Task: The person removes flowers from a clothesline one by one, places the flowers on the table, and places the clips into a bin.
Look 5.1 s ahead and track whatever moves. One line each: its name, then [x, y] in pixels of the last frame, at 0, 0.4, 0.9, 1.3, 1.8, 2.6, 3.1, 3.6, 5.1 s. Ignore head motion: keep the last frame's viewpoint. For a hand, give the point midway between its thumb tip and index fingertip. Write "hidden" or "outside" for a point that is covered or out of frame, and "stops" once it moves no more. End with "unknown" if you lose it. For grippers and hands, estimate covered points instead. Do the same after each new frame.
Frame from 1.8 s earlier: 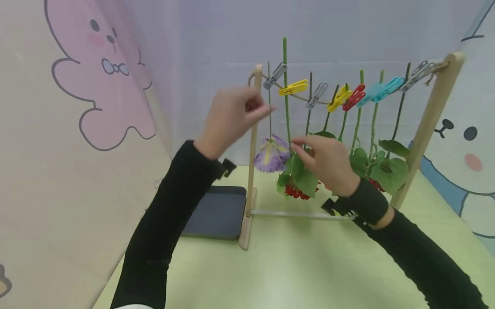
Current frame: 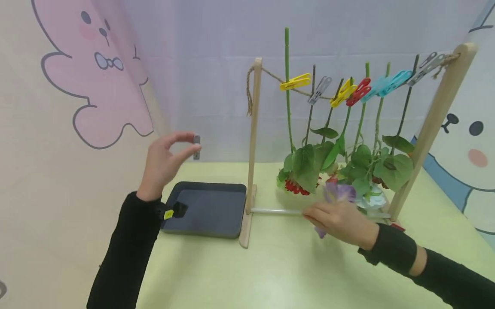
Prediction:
gray clothespin: [196, 147] hidden hidden hidden [202, 215] stops
purple flower: [334, 199] [360, 214] [381, 216] [382, 215] [385, 215] [388, 241] [380, 237] [380, 237] hidden
yellow clothespin: [295, 82] [295, 82] [295, 82] [295, 82] [295, 82] [295, 82] [295, 82] [295, 82] [305, 79]
left hand: [196, 144] [215, 201] [208, 215] [208, 214] [207, 215] [205, 213] [209, 194] [216, 160] [307, 85]
right hand: [305, 214] [327, 219] [348, 218] [351, 219] [348, 220] [354, 218] [344, 220] [345, 186] [286, 126]

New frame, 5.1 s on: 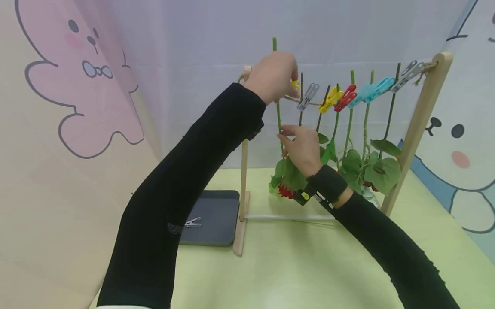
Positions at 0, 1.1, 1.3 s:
yellow clothespin: [295, 85] [301, 77] [306, 69]
left hand: [296, 92] [304, 83] [309, 76]

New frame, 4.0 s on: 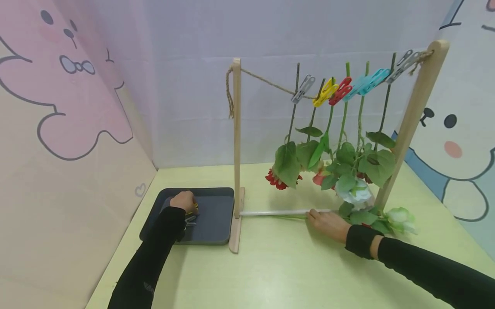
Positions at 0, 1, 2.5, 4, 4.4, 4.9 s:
pale green flower with long stem: [370, 219] [368, 218] [400, 220] stops
gray clothespin: [302, 89] [302, 89] [302, 89] [303, 79] [301, 63] [243, 124]
red flower with leaves: [285, 162] [285, 162] [285, 162] [290, 163] [299, 171] [344, 187]
left hand: [197, 211] [198, 206] [291, 66] [310, 63] [302, 45] [245, 118]
right hand: [312, 217] [305, 214] [306, 134] [287, 130] [288, 139] [299, 185]

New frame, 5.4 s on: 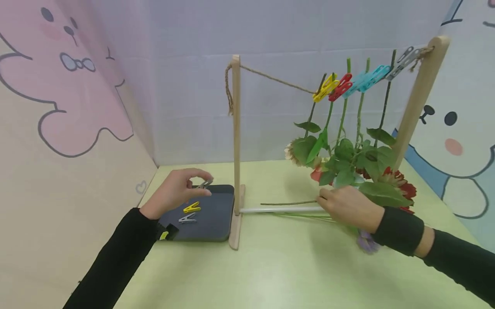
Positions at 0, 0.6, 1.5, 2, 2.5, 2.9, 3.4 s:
gray clothespin: [205, 184] [186, 217] [183, 227] [183, 226] [183, 227] [177, 229] [177, 229]
red flower with leaves: [381, 193] [370, 197] [362, 199] [356, 195] [354, 192] [338, 192] [338, 192]
left hand: [211, 188] [195, 222] [187, 233] [189, 232] [189, 231] [193, 215] [227, 169]
right hand: [324, 202] [319, 208] [317, 214] [314, 217] [313, 217] [312, 213] [321, 173]

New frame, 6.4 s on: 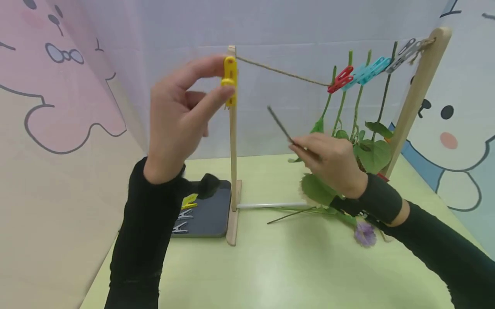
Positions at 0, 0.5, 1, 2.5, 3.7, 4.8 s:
yellow clothespin: [249, 145] [208, 202] [213, 205] [212, 202] [205, 202] hidden
beige flower with dark stem: [323, 172] [364, 192] [358, 197] [355, 197] [349, 195] hidden
right hand: [290, 145] [313, 196] [309, 208] [303, 208] [318, 140] [318, 111]

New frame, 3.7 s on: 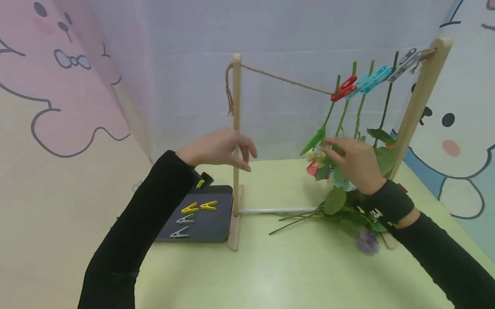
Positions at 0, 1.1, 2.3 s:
red clothespin: [343, 88] [351, 84] [346, 65]
pale flower with narrow green leaves: [316, 140] [316, 136] [314, 161]
left hand: [252, 162] [355, 89] [353, 59]
right hand: [320, 146] [320, 117] [312, 126]

